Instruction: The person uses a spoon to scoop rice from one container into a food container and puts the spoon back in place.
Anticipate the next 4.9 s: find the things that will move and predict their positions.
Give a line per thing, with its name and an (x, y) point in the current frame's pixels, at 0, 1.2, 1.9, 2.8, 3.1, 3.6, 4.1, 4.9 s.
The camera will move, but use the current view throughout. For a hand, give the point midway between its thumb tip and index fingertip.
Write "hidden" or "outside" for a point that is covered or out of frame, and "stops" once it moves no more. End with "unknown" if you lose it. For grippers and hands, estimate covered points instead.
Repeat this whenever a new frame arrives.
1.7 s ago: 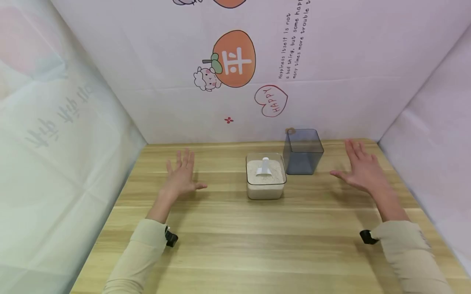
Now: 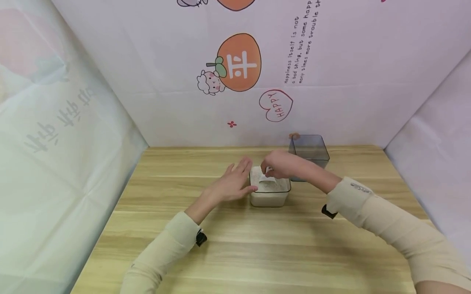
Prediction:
white plastic scoop: (267, 176) (276, 167) (277, 175) (277, 179) (279, 177) (282, 172) (292, 164) (320, 147)
right hand: (269, 176) (290, 168) (289, 176) (297, 180) (300, 179) (305, 176) (314, 169) (339, 154)

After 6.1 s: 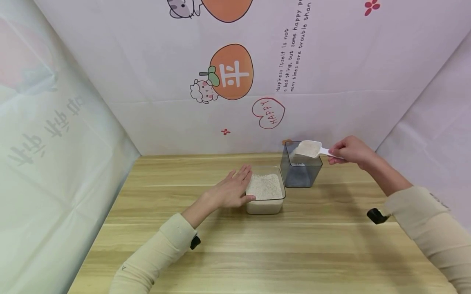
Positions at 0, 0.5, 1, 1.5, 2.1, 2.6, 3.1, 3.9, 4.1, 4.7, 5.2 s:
white plastic scoop: (314, 149) (313, 149) (310, 150) (309, 150) (309, 151) (310, 149) (298, 159) (268, 177) (267, 176) (262, 175) (268, 180)
right hand: (334, 153) (332, 153) (329, 154) (327, 154) (327, 156) (329, 154) (321, 163) (287, 178) (284, 173) (276, 166) (281, 179)

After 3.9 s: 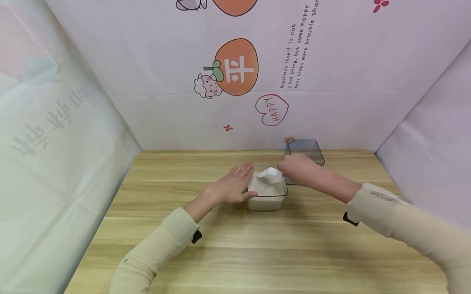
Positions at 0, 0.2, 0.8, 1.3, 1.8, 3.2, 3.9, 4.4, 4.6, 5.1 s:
white plastic scoop: (272, 174) (270, 173) (265, 172) (270, 177) (268, 182) (277, 181) (289, 175) (306, 159) (314, 154) (322, 148)
right hand: (290, 175) (288, 171) (279, 164) (284, 177) (283, 182) (296, 189) (308, 186) (325, 171) (332, 165) (337, 157)

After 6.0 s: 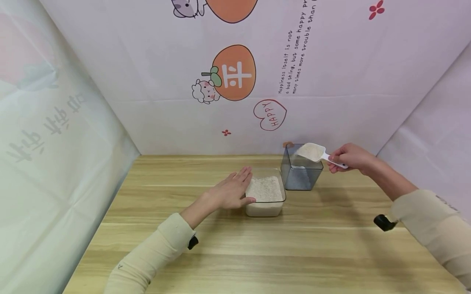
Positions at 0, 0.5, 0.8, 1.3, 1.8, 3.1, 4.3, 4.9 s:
white plastic scoop: (317, 154) (315, 154) (313, 154) (311, 156) (310, 155) (311, 152) (262, 174) (263, 183)
right hand: (333, 162) (331, 163) (330, 164) (329, 166) (329, 163) (329, 165) (284, 176) (279, 184)

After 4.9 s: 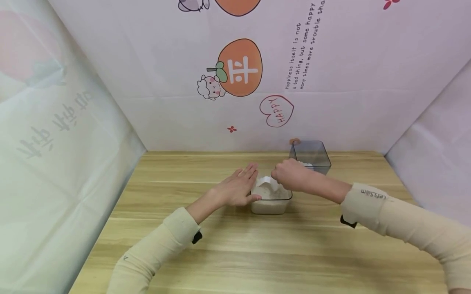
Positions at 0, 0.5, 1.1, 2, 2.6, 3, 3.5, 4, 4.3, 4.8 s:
white plastic scoop: (269, 181) (271, 187) (273, 186) (280, 182) (289, 176) (299, 170) (318, 161) (324, 153) (321, 154) (318, 153)
right hand: (285, 182) (285, 188) (292, 188) (300, 190) (309, 186) (321, 181) (337, 172) (341, 161) (338, 161) (335, 161)

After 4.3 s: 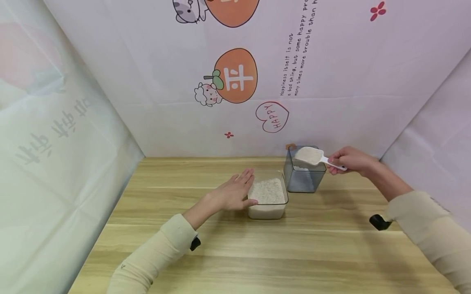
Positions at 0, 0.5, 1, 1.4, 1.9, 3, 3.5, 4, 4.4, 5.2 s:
white plastic scoop: (316, 158) (313, 158) (312, 158) (311, 160) (312, 159) (302, 163) (280, 179) (270, 177) (266, 182) (269, 192)
right hand: (332, 165) (330, 164) (330, 165) (329, 167) (332, 166) (321, 174) (301, 184) (292, 182) (286, 184) (280, 194)

